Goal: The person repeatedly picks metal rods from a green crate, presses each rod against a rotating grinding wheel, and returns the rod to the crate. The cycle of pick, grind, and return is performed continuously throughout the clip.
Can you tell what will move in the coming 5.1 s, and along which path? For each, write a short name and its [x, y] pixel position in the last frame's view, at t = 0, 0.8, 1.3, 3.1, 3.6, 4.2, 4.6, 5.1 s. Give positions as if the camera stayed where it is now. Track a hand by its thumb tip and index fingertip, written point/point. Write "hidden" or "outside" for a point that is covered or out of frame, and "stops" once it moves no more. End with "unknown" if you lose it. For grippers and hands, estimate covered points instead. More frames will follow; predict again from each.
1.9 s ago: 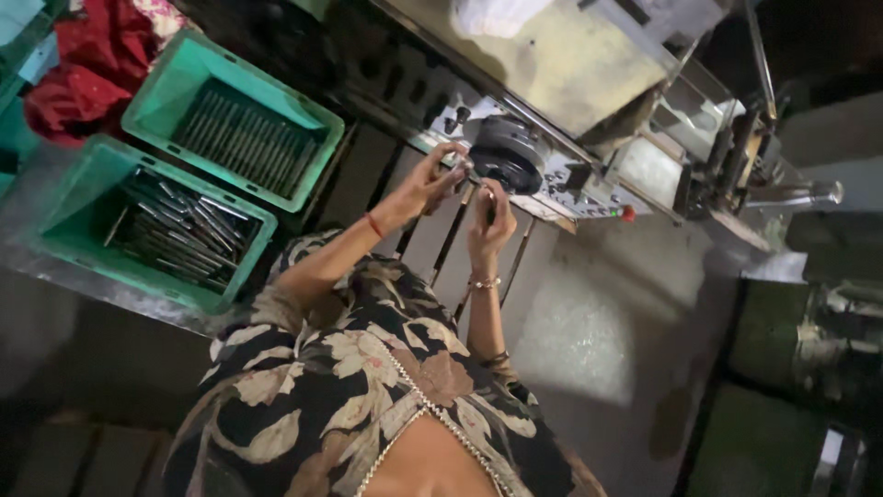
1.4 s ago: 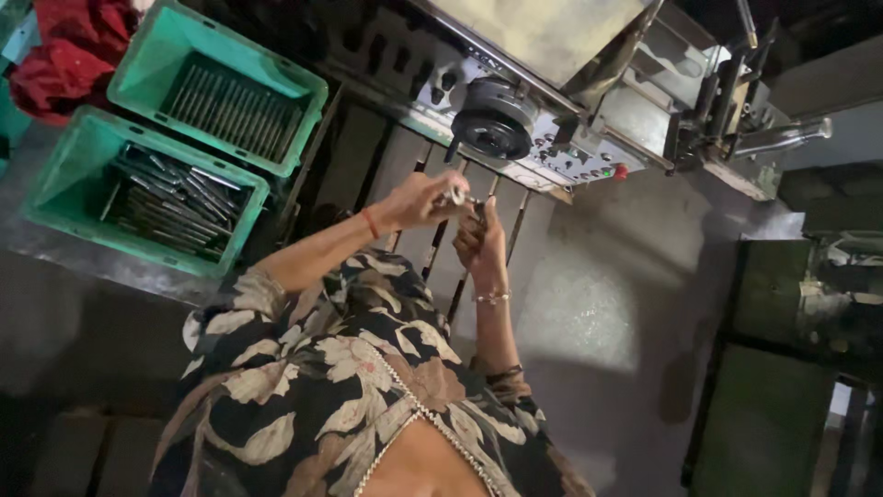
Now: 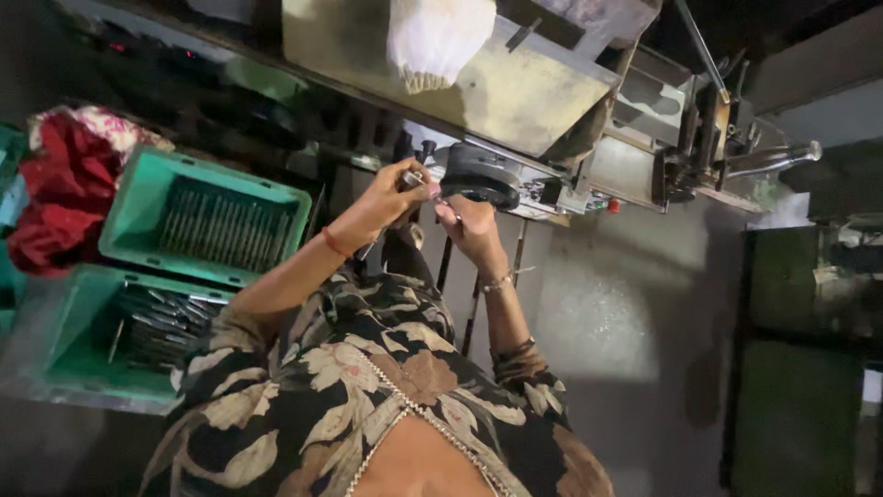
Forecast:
steel rod: [390, 210] [503, 43] outside hidden hidden hidden hidden hidden
steel rod: hidden hidden outside outside [435, 38] [372, 135] [384, 149] [421, 147]
ring-headed metal clamp: [422, 189] [515, 51] outside hidden hidden hidden hidden hidden
ring-headed metal clamp: hidden hidden outside hidden [411, 12] [335, 122] [353, 137] [404, 135]
flat metal snap gauge: [523, 36] [523, 36] [523, 36] [523, 36] [509, 51] [419, 147] [428, 156] [446, 149]
left hand: [437, 187]/[432, 185] [537, 48]/[527, 50] outside outside [405, 3]/outside [339, 97]/[336, 112] [348, 104]/[349, 117] [407, 101]/[409, 105]
right hand: [439, 206]/[444, 206] [522, 106]/[515, 110] [722, 50]/[721, 82] [601, 77]/[611, 63] [501, 37]/[495, 43] [412, 149]/[419, 145] [425, 153]/[429, 154] [443, 144]/[447, 149]

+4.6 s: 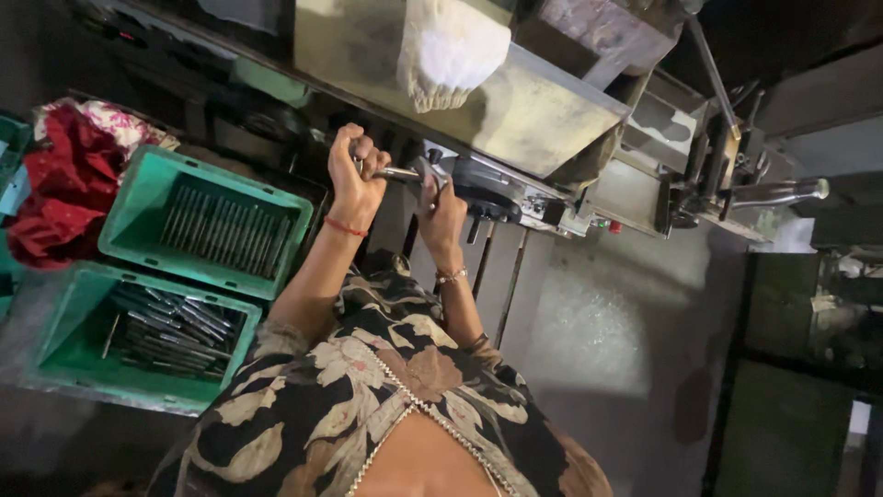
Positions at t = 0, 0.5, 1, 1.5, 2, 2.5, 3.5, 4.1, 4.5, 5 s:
steel rod: [388, 170] [425, 172] [440, 170] [443, 153] [407, 181] [383, 209] [358, 199] stops
ring-headed metal clamp: [357, 157] [409, 160] [422, 154] [412, 143] [383, 139] [368, 176] [344, 172] [341, 170] stops
flat metal snap gauge: [432, 179] [451, 174] [462, 172] [475, 165] [587, 83] [580, 92] stops
left hand: [354, 123]/[355, 137] [414, 127]/[416, 130] [437, 136]/[429, 139] [387, 91]/[390, 111] [405, 137]/[413, 140] [387, 172]/[387, 185] [363, 169]/[366, 178] [358, 168]/[362, 178] stops
right hand: [429, 177]/[432, 178] [447, 170]/[452, 173] [453, 161]/[454, 166] [504, 161]/[487, 169] [576, 90]/[582, 89] [484, 195]/[475, 187] [496, 210]/[487, 203] [493, 223]/[486, 215] [500, 233]/[492, 225] [514, 197]/[499, 183]

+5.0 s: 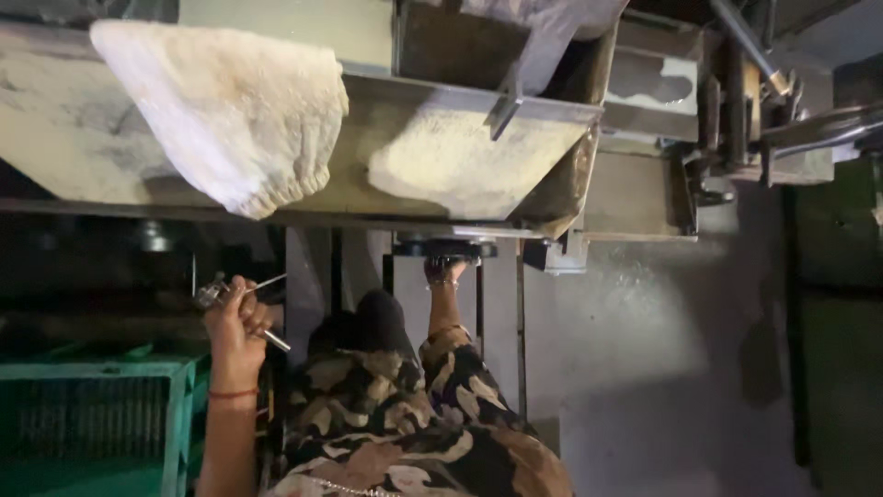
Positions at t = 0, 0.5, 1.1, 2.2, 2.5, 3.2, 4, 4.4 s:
steel rod: [251, 323] [248, 307] [279, 268] outside outside outside hidden hidden
ring-headed metal clamp: [211, 294] [206, 274] [280, 259] outside outside outside [220, 435] [202, 471]
left hand: [238, 281]/[249, 290] [240, 260]/[252, 270] [306, 260]/[304, 264] outside outside outside/[25, 477] outside outside
right hand: [479, 235]/[455, 222] [524, 261]/[505, 253] [583, 266]/[569, 267] outside outside outside [240, 440]/[240, 424] [231, 482]/[230, 466]

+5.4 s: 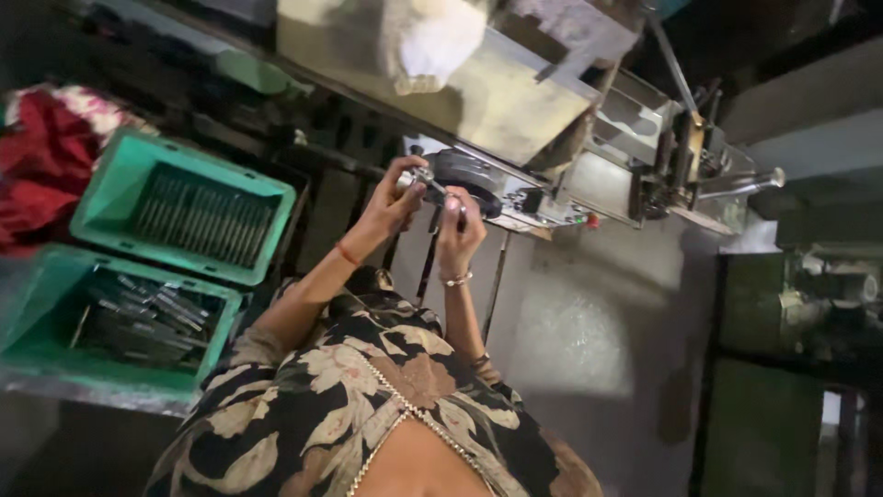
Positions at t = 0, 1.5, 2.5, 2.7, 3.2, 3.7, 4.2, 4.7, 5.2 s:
steel rod: [406, 186] [499, 150] [478, 47] [468, 29] outside outside stops
ring-headed metal clamp: [425, 181] [522, 140] [500, 44] outside hidden hidden hidden hidden hidden
left hand: [425, 192]/[425, 169] [542, 142]/[534, 136] [510, 37]/[502, 40] outside outside outside outside outside outside
right hand: [455, 198]/[453, 188] [540, 172]/[528, 174] [516, 75]/[527, 91] [610, 59]/[614, 70] [701, 75]/[696, 96] [701, 86]/[694, 106] [704, 87]/[691, 112] [710, 84]/[685, 111] [705, 85]/[693, 106]

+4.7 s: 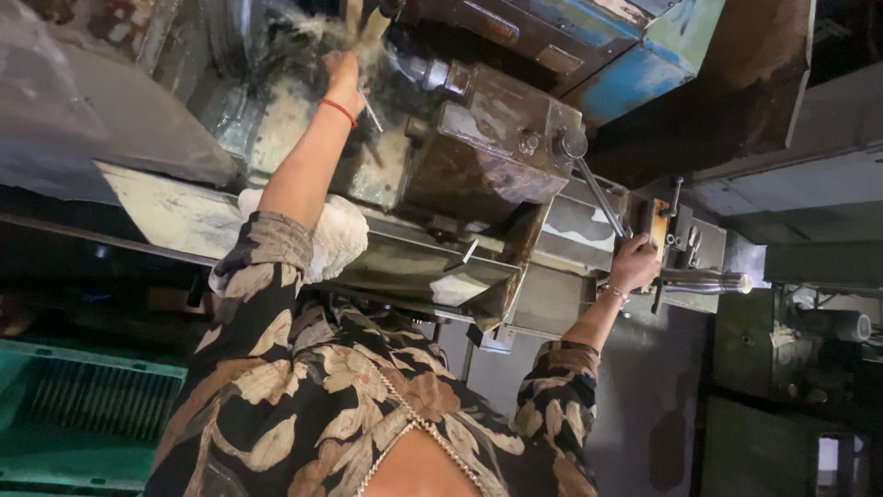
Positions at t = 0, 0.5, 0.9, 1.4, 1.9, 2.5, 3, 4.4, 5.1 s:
steel rod: hidden hidden [355, 44] [357, 55] [369, 50] [340, 53] [340, 52] [370, 301] [357, 368]
steel rod: [367, 106] [366, 107] [367, 107] [365, 91] [391, 45] [355, 43] [356, 39] hidden hidden
ring-headed metal clamp: hidden hidden [321, 29] [329, 36] [338, 20] [301, 41] [302, 38] [336, 285] [326, 365]
ring-headed metal clamp: hidden hidden hidden hidden [363, 14] [320, 25] [316, 19] hidden hidden
flat metal snap gauge: [465, 254] [465, 254] [465, 254] [465, 254] [465, 254] [465, 254] [465, 254] [410, 317] [403, 361]
long steel tailstock lever: [602, 199] [602, 199] [602, 198] [599, 198] [603, 197] [601, 195] [610, 215] stops
left hand: [355, 25]/[350, 27] [363, 24]/[358, 29] [358, 20]/[348, 22] [364, 23]/[352, 14] [383, 5]/[366, 0] [346, 8]/outside outside/[319, 0] [344, 265]/[337, 263] [328, 344]/[323, 347]
right hand: [653, 223]/[630, 244] [648, 225]/[639, 239] [648, 223]/[634, 245] [642, 227]/[636, 244] [652, 222]/[640, 235] [643, 224]/[637, 239] [645, 273]/[629, 275] [412, 309]/[414, 308] [400, 351]/[404, 351]

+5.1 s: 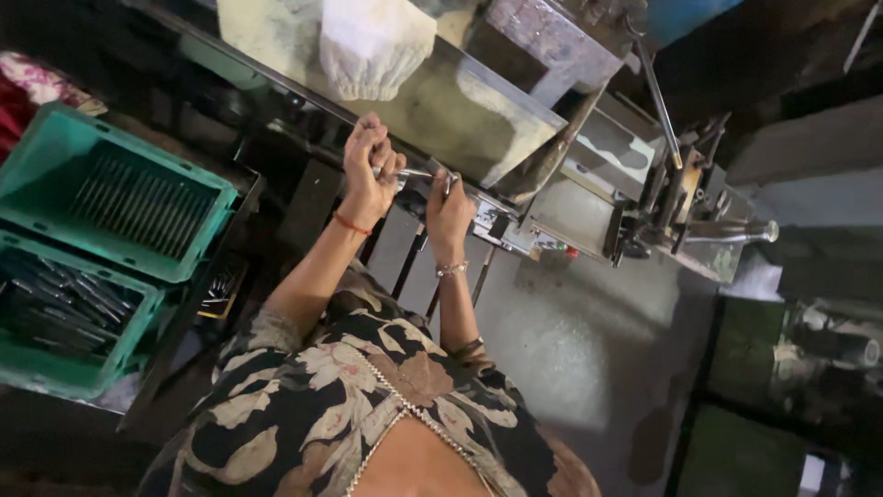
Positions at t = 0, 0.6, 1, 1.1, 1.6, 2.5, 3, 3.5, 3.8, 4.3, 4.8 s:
steel rod: [400, 171] [253, 175] [184, 172] [155, 175] [57, 204] [156, 233] hidden hidden hidden hidden hidden
steel rod: hidden hidden hidden hidden hidden hidden hidden [52, 281] [70, 285] [238, 200] [277, 183]
ring-headed metal clamp: [373, 159] [213, 141] [207, 170] [174, 173] [72, 188] [197, 192] [266, 222] [279, 226] [275, 222] [249, 181] [307, 185]
flat metal snap gauge: [443, 178] [513, 83] [495, 90] stops
left hand: [380, 134]/[374, 136] [246, 128]/[246, 150] [203, 153]/[199, 172] [179, 153]/[176, 180] [74, 168]/[84, 186] [182, 218]/[182, 206] [54, 252]/[59, 251] [100, 280]/[49, 260] [87, 270]/[73, 262] [248, 199]/[245, 193] [303, 194]/[297, 168]
right hand: [440, 176]/[441, 186] [522, 73]/[527, 89] [257, 162]/[260, 170] [214, 165]/[214, 177] [115, 167]/[109, 177] [218, 197]/[221, 190] [280, 228]/[285, 221] [296, 233]/[299, 224] [288, 227]/[293, 220] [276, 191]/[274, 181] [333, 206]/[333, 198]

